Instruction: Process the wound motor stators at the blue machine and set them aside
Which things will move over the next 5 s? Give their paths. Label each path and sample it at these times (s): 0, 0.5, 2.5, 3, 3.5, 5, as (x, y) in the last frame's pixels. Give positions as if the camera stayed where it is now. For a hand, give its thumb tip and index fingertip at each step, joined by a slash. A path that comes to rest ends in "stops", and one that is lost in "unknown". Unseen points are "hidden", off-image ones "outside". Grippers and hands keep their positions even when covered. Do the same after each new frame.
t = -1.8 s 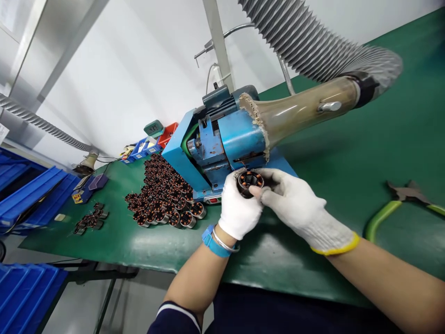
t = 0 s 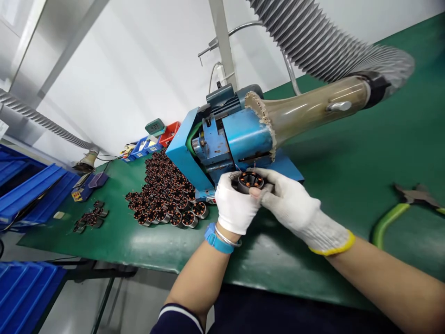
copper-wound motor stator: (250, 183) (248, 170) hidden hidden hidden hidden
copper-wound motor stator: hidden hidden (186, 227) (247, 195) (263, 205) (247, 194)
left hand: (270, 185)/(240, 175) (257, 170)/(238, 168) (191, 237)/(180, 236) (271, 206)/(251, 189) (280, 224)/(265, 192) (275, 200)/(244, 184)
right hand: (246, 186)/(248, 172) (247, 171)/(249, 163) unknown

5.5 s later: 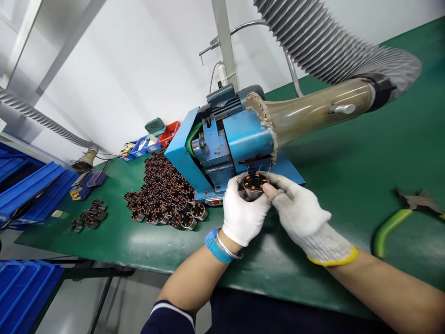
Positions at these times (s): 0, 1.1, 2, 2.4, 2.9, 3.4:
copper-wound motor stator: (254, 185) (252, 170) (256, 197) (248, 190) (248, 176) (254, 173)
left hand: (282, 190)/(250, 176) (275, 173)/(254, 169) (286, 200)/(255, 185) (271, 195)/(246, 184) (268, 178)/(245, 172) (275, 180)/(250, 173)
right hand: (256, 182)/(256, 174) (263, 168)/(252, 166) (263, 191)/(255, 183) (252, 189)/(250, 179) (256, 172)/(251, 167) (263, 171)/(251, 167)

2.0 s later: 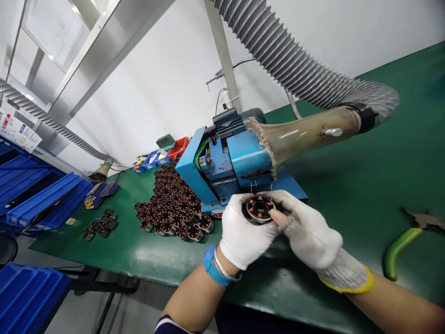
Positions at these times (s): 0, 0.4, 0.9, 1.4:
copper-wound motor stator: (259, 209) (251, 203) (252, 189) (257, 187)
left hand: (286, 212)/(258, 198) (273, 208)/(250, 197) (271, 192)/(249, 186) (277, 194)/(253, 186)
right hand: (264, 203)/(257, 196) (255, 202)/(253, 192) (259, 186)/(254, 181) (265, 185)/(254, 181)

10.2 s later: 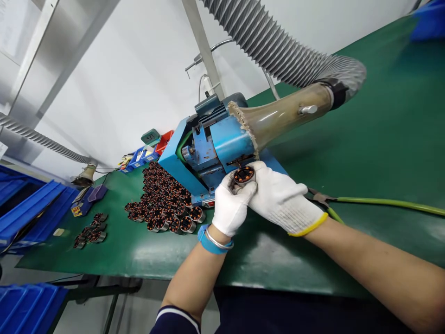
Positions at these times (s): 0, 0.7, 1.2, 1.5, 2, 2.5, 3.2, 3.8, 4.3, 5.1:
copper-wound motor stator: (243, 177) (249, 193) (243, 174) (243, 172) (253, 196) (236, 192) (244, 185) (239, 174) (238, 176) (243, 190)
left hand: (260, 183)/(246, 171) (240, 181)/(232, 178) (265, 174)/(248, 167) (265, 172)/(250, 165) (278, 204)/(244, 175) (257, 197)/(234, 181) (265, 191)/(243, 178) (255, 177)/(243, 174) (257, 178)/(244, 173) (258, 196)/(242, 182)
right hand: (246, 183)/(250, 176) (244, 202)/(245, 186) (244, 178)/(247, 171) (244, 178)/(247, 166) (246, 197)/(243, 180) (248, 213)/(235, 181) (243, 184)/(242, 174) (239, 171)/(239, 168) unknown

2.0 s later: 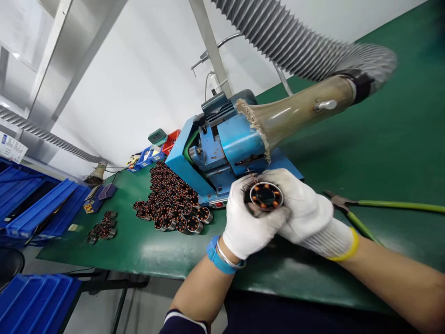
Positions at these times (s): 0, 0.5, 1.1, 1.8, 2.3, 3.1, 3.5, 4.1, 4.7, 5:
copper-wound motor stator: (264, 198) (245, 192) (254, 185) (249, 174) (248, 175) (253, 190) (250, 176) (258, 195) (251, 197) (249, 192)
left hand: (292, 206)/(255, 175) (269, 198)/(244, 181) (277, 192)/(254, 178) (266, 177)/(253, 174) (268, 178)/(254, 173) (269, 197)/(252, 182) (275, 181)/(258, 171) (275, 203)/(258, 183) (271, 197)/(245, 186) (268, 197)/(244, 178)
right hand: (256, 198)/(253, 180) (259, 214)/(244, 181) (253, 184)/(252, 174) (249, 170)/(249, 168) unknown

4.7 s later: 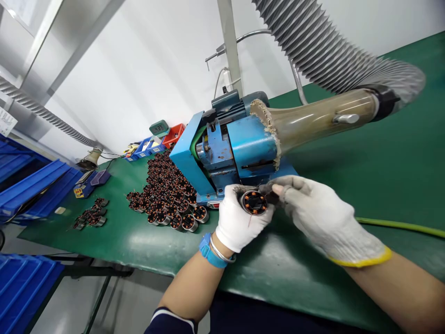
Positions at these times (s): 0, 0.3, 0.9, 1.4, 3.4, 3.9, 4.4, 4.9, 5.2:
copper-wound motor stator: (254, 202) (252, 197) (251, 180) (252, 184) hidden hidden hidden hidden hidden
copper-wound motor stator: hidden hidden hidden hidden (182, 234) (257, 189) (258, 178) (254, 194) (240, 194)
left hand: (273, 205)/(248, 191) (270, 204)/(247, 182) (268, 185)/(251, 173) (274, 193)/(252, 175) (189, 243)/(176, 244) (272, 197)/(253, 184) (275, 182)/(255, 171) (274, 203)/(254, 178) (265, 196)/(239, 184)
right hand: (269, 186)/(277, 185) (259, 190)/(264, 181) (256, 177)/(256, 171) (257, 185)/(256, 177) unknown

